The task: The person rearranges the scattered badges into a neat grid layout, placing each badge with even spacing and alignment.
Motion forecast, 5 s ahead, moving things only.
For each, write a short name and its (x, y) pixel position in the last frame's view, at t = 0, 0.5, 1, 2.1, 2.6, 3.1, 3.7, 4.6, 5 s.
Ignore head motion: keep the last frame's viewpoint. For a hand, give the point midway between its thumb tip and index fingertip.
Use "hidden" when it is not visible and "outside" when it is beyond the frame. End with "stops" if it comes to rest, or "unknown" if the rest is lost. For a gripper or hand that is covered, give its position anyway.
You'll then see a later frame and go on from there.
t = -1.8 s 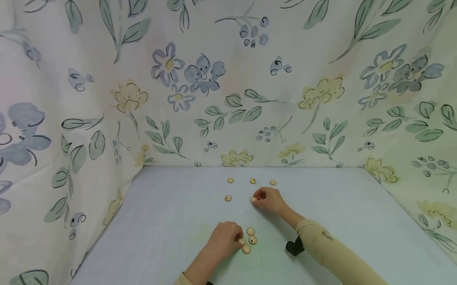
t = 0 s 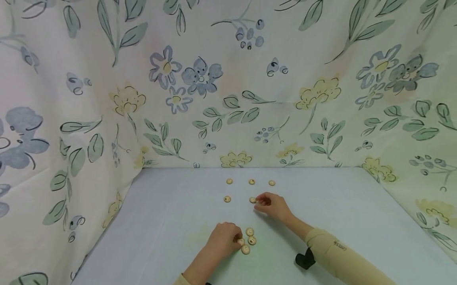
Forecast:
round wooden badge with dark mark: (251, 241) (251, 241) (251, 241) (251, 241) (251, 242) (251, 242) (253, 241) (269, 219) (275, 209)
right hand: (256, 205) (257, 219) (254, 239) (251, 245) (250, 245) (250, 245) (252, 243) (268, 221) (274, 210)

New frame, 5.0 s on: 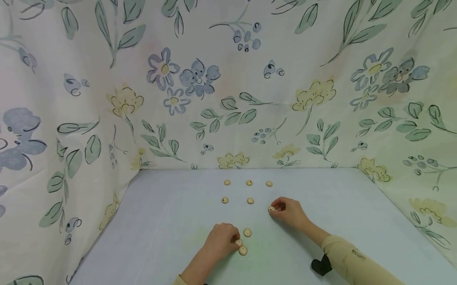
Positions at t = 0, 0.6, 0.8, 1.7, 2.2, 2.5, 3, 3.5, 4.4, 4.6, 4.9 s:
right hand: (272, 211) (273, 204) (274, 204) (274, 204) (274, 204) (273, 209) (264, 219) (250, 231) (246, 233) stops

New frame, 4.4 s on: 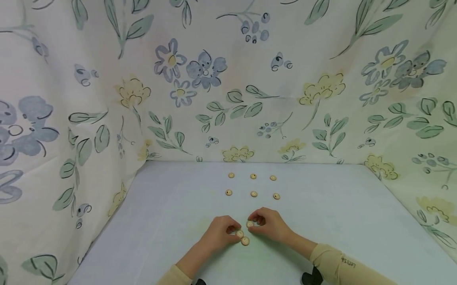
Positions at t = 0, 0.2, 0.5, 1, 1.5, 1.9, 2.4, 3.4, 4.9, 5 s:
round wooden badge: (250, 224) (250, 224) (249, 224) (245, 219) (231, 211) (225, 213) stops
right hand: (249, 226) (249, 226) (248, 226) (243, 220) (229, 213) (224, 215) (224, 214) (240, 215) (244, 243) (244, 243)

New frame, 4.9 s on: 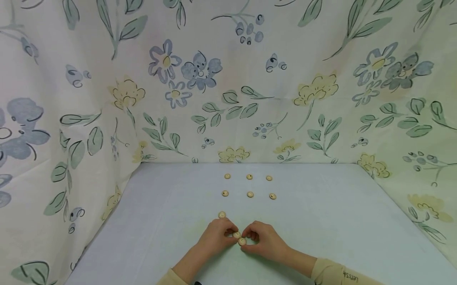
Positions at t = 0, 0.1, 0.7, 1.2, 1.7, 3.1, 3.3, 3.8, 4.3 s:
round wooden badge: (241, 241) (241, 241) (242, 241) (247, 231) (252, 218) stops
right hand: (241, 244) (241, 244) (241, 244) (246, 234) (251, 221) (251, 219) (254, 220) (258, 233) (258, 245)

